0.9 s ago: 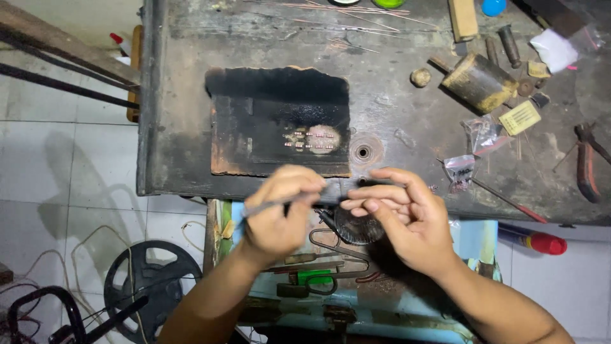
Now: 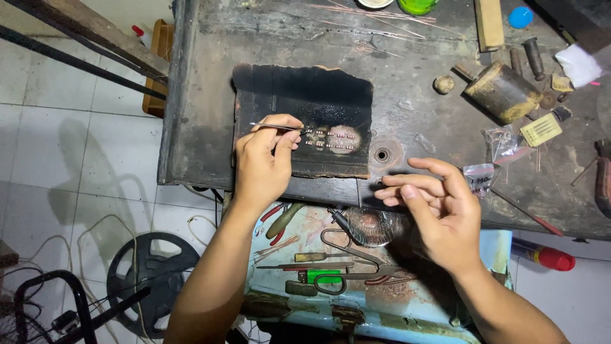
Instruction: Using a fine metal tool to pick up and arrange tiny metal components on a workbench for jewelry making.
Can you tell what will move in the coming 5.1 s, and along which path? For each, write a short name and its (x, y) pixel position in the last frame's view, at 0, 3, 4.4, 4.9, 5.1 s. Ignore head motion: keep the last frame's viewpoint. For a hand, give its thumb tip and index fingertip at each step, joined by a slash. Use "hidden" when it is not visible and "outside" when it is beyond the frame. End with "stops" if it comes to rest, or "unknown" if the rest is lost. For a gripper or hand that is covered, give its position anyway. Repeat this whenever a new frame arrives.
left hand: (289, 132)/(298, 133) outside (343, 225)/(350, 216) (348, 226)/(354, 216) (343, 215)/(349, 210)
right hand: (407, 189)/(411, 167) (373, 230)/(369, 230) (437, 206)/(434, 191) (433, 195)/(433, 180) (421, 183)/(424, 167)

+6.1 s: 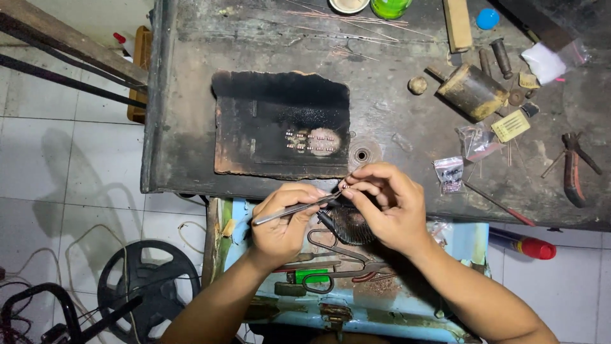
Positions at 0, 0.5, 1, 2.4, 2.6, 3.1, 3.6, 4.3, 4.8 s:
metal tweezers: (296, 208) (291, 197) (285, 210) (288, 225) (288, 223) (282, 227) (282, 233) (284, 234) (287, 231)
tiny copper jewelry component: (343, 185) (337, 194) (337, 192) (338, 204) (338, 204) (337, 210) (337, 216) (339, 216) (353, 197)
left hand: (316, 200)/(312, 202) (309, 196)/(310, 193) (304, 202)/(301, 207) (310, 218)/(307, 220) (311, 218)/(307, 219) (302, 221)/(300, 224) (301, 229)/(299, 226) (303, 230)/(302, 226) (308, 232)/(313, 226)
right hand: (348, 189)/(357, 174) (344, 193)/(351, 188) (347, 190)/(347, 188) (346, 203)/(346, 205) (344, 204)/(346, 206) (343, 212)/(345, 204) (344, 216)/(345, 212) (347, 213)/(344, 215) (365, 195)/(360, 200)

